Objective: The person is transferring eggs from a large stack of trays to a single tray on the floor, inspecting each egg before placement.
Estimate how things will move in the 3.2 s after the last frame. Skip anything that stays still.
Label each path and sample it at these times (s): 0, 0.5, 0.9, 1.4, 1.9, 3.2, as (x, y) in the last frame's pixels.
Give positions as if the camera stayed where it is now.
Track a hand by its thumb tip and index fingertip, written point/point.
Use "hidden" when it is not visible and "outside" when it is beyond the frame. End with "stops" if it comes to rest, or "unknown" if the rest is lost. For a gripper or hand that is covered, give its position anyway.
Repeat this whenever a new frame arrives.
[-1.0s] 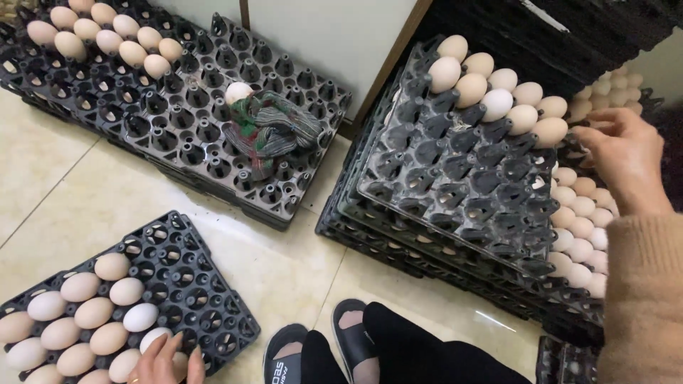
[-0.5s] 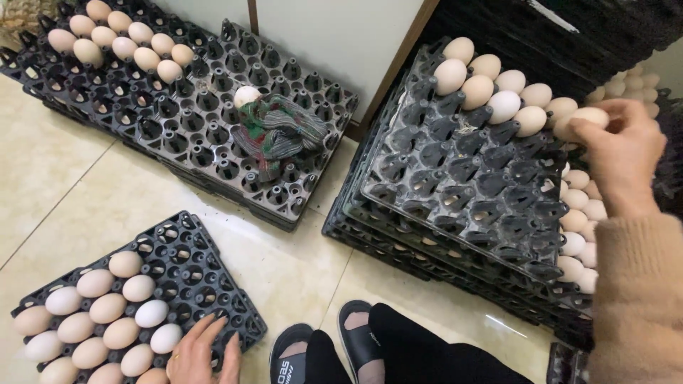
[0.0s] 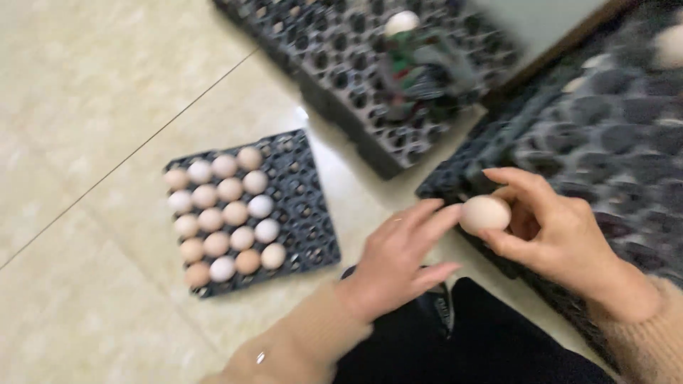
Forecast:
pale beige egg: (485, 214) (372, 251) (297, 250) (285, 241) (288, 246) hidden
cream egg: outside outside outside outside outside (327, 229)
left hand: (454, 265)/(451, 210) (376, 264)/(369, 239) (302, 261)/(295, 236) (286, 254)/(282, 230) (298, 258)/(286, 225) (308, 221)/(327, 200)
right hand: (495, 240)/(498, 174) (425, 260)/(409, 200) (461, 240)/(450, 202) outside outside (471, 211)/(455, 197)

